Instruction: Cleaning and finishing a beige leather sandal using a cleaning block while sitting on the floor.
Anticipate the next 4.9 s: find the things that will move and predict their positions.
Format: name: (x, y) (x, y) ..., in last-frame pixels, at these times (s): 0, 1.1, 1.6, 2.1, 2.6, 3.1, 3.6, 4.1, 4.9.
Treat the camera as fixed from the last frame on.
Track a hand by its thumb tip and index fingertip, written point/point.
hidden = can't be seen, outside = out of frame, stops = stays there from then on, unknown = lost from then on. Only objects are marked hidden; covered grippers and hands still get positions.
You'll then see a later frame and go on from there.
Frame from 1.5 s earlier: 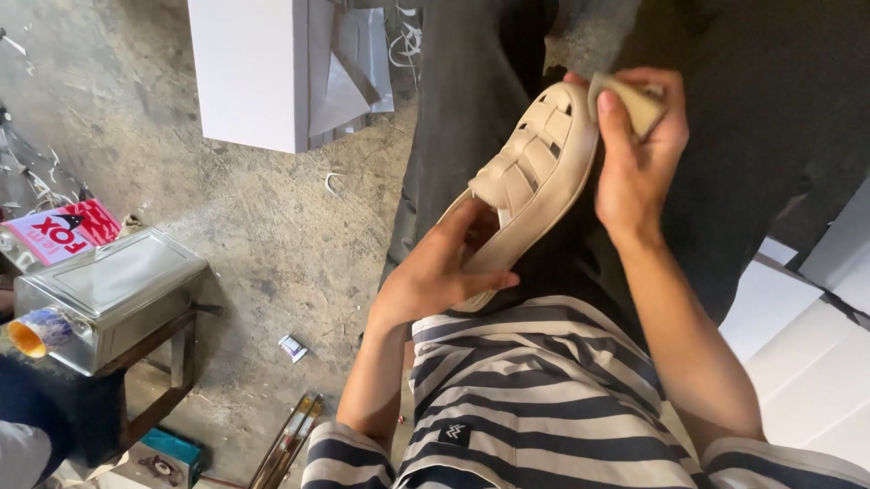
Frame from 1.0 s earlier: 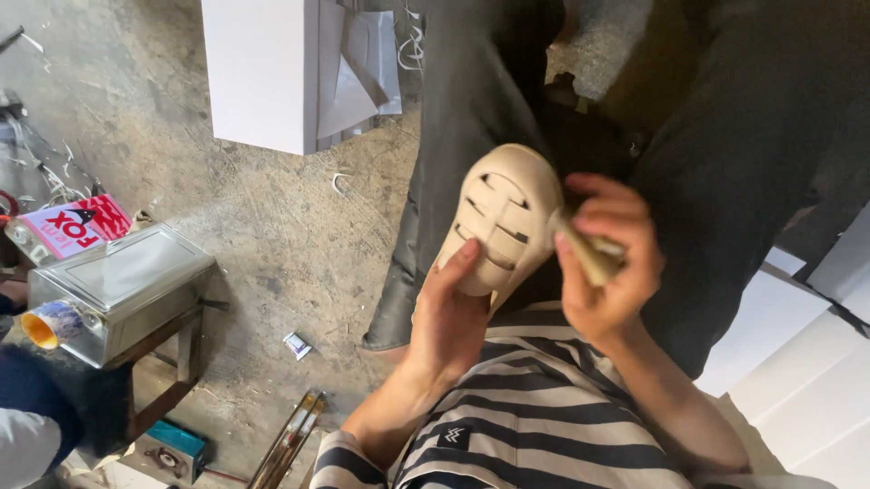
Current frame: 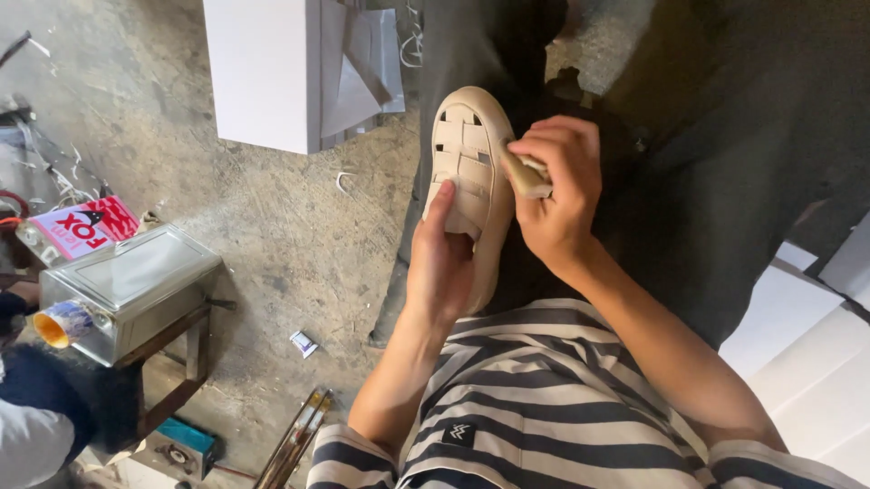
beige woven leather sandal: (470, 190) (471, 193) (465, 222) (478, 256) (482, 269) (498, 265) (507, 254) (498, 239) (497, 235)
rolled tan rubber cleaning block: (525, 174) (521, 152) (626, 227) (584, 308) (686, 329) (633, 318) (638, 273) (666, 276) (633, 251)
left hand: (443, 168)/(456, 175) (449, 176)/(459, 178) (419, 235)/(451, 211) (491, 290)/(486, 246) (491, 315)/(488, 268) (528, 312)/(521, 270) (523, 277)/(523, 255) (487, 265)/(490, 229) (508, 259)/(507, 231)
right hand: (499, 161)/(502, 159) (492, 143)/(500, 138) (587, 219)/(606, 205) (549, 267)/(566, 266) (626, 320)/(642, 301) (593, 307)/(608, 272) (612, 256)/(618, 236) (620, 278)/(632, 256) (596, 247)/(606, 218)

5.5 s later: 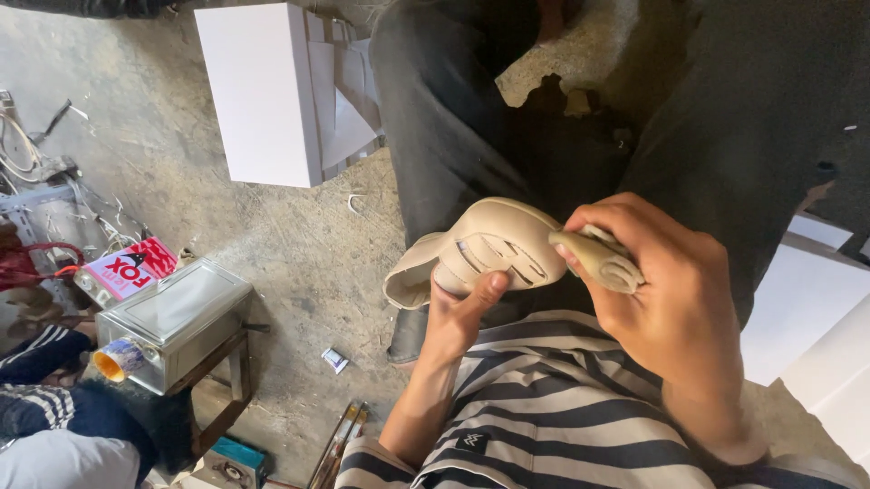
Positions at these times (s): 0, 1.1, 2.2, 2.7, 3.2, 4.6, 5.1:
beige woven leather sandal: (484, 250) (479, 267) (485, 277) (497, 284) (492, 286) (480, 282) (492, 287)
rolled tan rubber cleaning block: (598, 259) (602, 304) (602, 340) (789, 229) (751, 238) (608, 349) (834, 224)
left hand: (505, 280)/(502, 248) (488, 305)/(485, 264) (498, 321)/(495, 281) (495, 327)/(496, 282) (486, 332)/(486, 283) (484, 326)/(485, 278) (539, 333)/(541, 317)
right hand: (565, 254)/(570, 225) (553, 306)/(571, 287) (567, 329)/(583, 309) (744, 231)/(742, 203) (713, 240)/(715, 222) (562, 342)/(577, 314) (856, 225)/(821, 195)

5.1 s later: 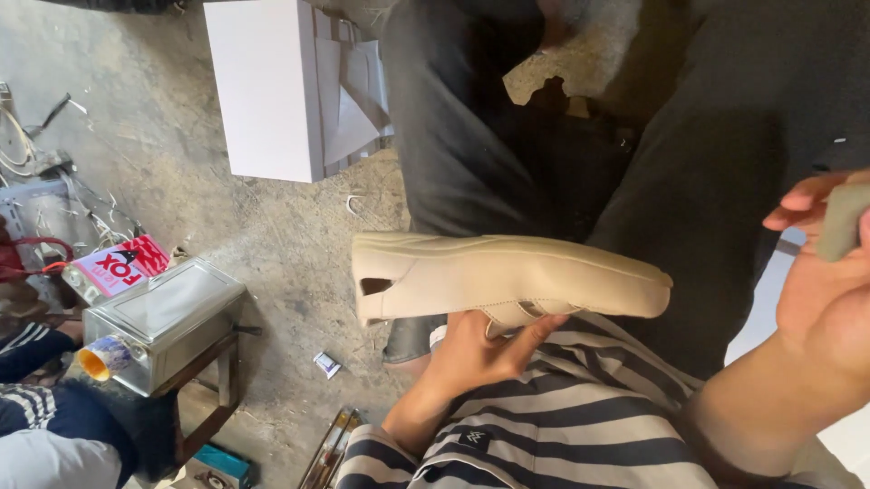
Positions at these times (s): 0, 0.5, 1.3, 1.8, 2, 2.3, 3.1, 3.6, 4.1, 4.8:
beige woven leather sandal: (506, 277) (487, 278) (509, 252) (666, 94) (694, 115) (668, 173) (638, 232) (510, 236) (501, 237) (505, 243)
rolled tan rubber cleaning block: (846, 221) (715, 306) (773, 189) hidden hidden hidden hidden (840, 345) (684, 339) (691, 323)
left hand: (551, 324)/(554, 308) (545, 305)/(547, 287) (563, 294)/(549, 291) (625, 94)/(655, 79) (626, 101)/(675, 95) (593, 197)/(634, 173) (563, 264)/(610, 198) (501, 295)/(502, 241) (512, 287)/(506, 246) (516, 290)/(516, 261)
right hand: (867, 222)/(833, 193) (661, 296)/(685, 276) (728, 175)/(756, 163) (655, 122)/(664, 100) (663, 116)/(670, 93) (656, 115)/(661, 93) (642, 151)/(639, 131) (763, 312)/(796, 283) (623, 308)/(657, 293) (631, 305)/(662, 290)

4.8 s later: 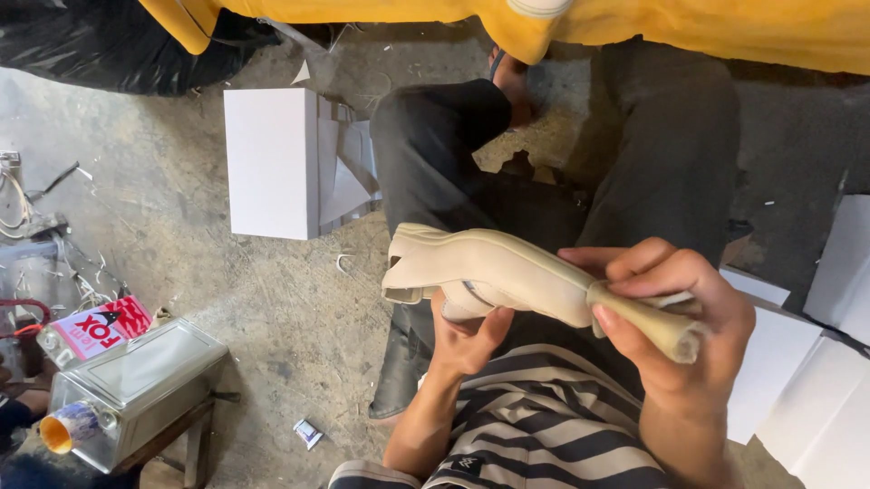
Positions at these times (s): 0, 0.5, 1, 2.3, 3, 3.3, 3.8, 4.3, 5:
beige woven leather sandal: (492, 272) (479, 266) (482, 267) (477, 265) (482, 280) (481, 280) (484, 285) (501, 287) (513, 275)
rolled tan rubber cleaning block: (650, 323) (627, 303) (624, 311) (603, 305) (648, 290) (609, 338) (659, 315) (696, 278) (642, 333)
left hand: (503, 314)/(502, 287) (493, 304)/(493, 280) (494, 305)/(481, 267) (483, 305)/(466, 259) (475, 322)/(463, 269) (480, 321)/(462, 268) (467, 323)/(468, 266) (474, 320)/(486, 257) (504, 313)/(506, 270)
right hand: (601, 313)/(624, 296) (586, 310)/(596, 292) (575, 307)/(596, 294) (564, 303)/(583, 286) (619, 306)/(625, 279) (568, 342)/(582, 319) (623, 327)/(633, 299) (664, 289)/(668, 264) (586, 328)/(608, 318)

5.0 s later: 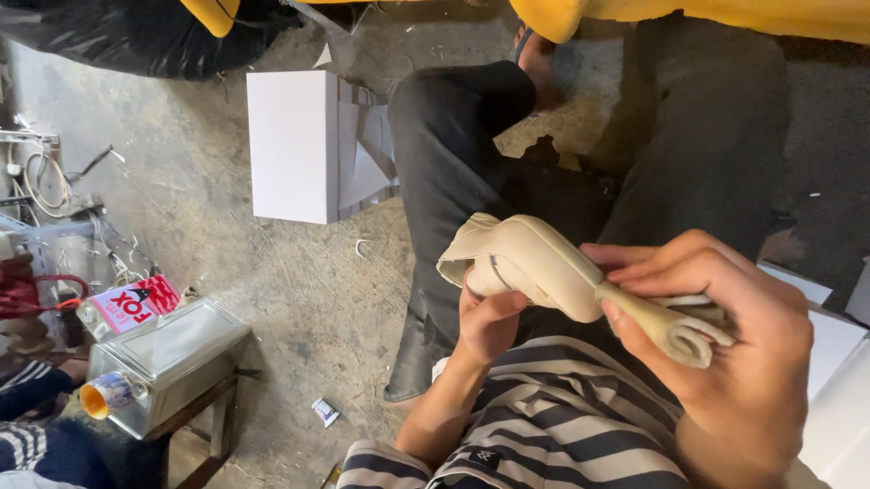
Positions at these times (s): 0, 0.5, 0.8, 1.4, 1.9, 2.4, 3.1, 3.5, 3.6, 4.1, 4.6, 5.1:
beige woven leather sandal: (527, 264) (534, 255) (524, 254) (512, 256) (521, 264) (519, 251) outside outside outside outside stops
beige woven leather sandal: hidden hidden hidden hidden hidden hidden outside outside outside outside outside (548, 132)
rolled tan rubber cleaning block: (661, 323) (668, 301) (669, 321) (653, 324) (676, 330) (600, 369) (675, 180) (678, 180) (683, 179) (689, 184) (694, 183) (719, 164)
left hand: (517, 302)/(520, 258) (539, 296)/(545, 260) (526, 293)/(528, 253) (514, 295)/(517, 253) (512, 305)/(516, 253) (513, 291)/(515, 244) outside outside outside outside outside (470, 150)/(503, 137)
right hand: (601, 317)/(624, 307) (607, 286)/(644, 280) (613, 308)/(635, 296) (596, 312)/(618, 302) (634, 330)/(641, 311) (564, 348)/(586, 338) (657, 168)/(659, 165) (659, 173)/(663, 163) (663, 171)/(667, 161) (663, 178)/(672, 168) (666, 169)/(677, 169) (693, 147)/(713, 141)

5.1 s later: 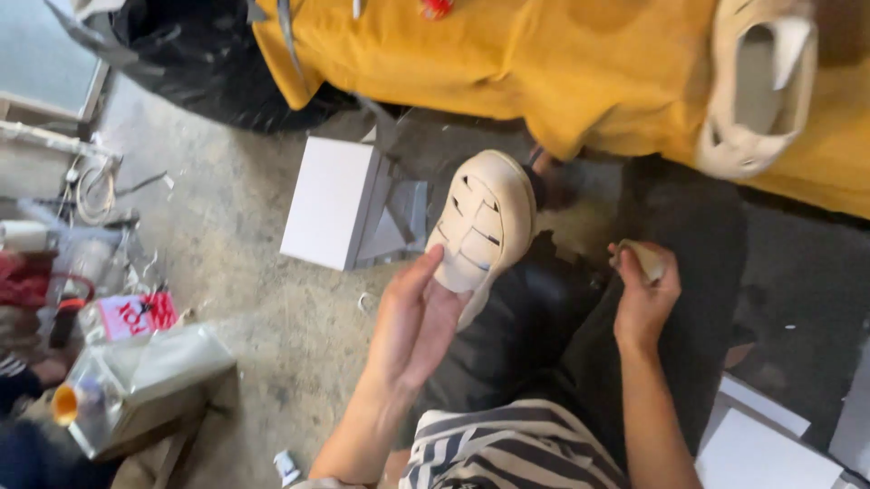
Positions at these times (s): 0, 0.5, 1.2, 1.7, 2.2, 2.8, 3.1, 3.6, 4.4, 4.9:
beige woven leather sandal: (484, 231) (359, 204) (393, 220) (433, 240) (453, 251) (458, 291) (454, 321) (465, 324) (464, 335) (455, 332)
rolled tan rubber cleaning block: (642, 261) (464, 198) (426, 220) (517, 192) (527, 218) (542, 284) (489, 303) (549, 333) (519, 300) (504, 302)
left hand: (440, 241)/(465, 233) (376, 244)/(373, 241) (419, 244)/(374, 197) (448, 277)/(393, 218) (468, 291)/(404, 224) (461, 301)/(451, 260) (488, 316)/(479, 281) (465, 327)/(458, 279) (475, 334)/(476, 292) (469, 332)/(470, 293)
right hand: (621, 247)/(635, 243) (449, 205)/(455, 194) (408, 215)/(413, 215) (507, 201)/(512, 180) (512, 228)/(518, 205) (518, 299)/(522, 275) (476, 313)/(478, 292) (520, 347)/(527, 313) (488, 306)/(499, 301) (491, 302)/(488, 307)

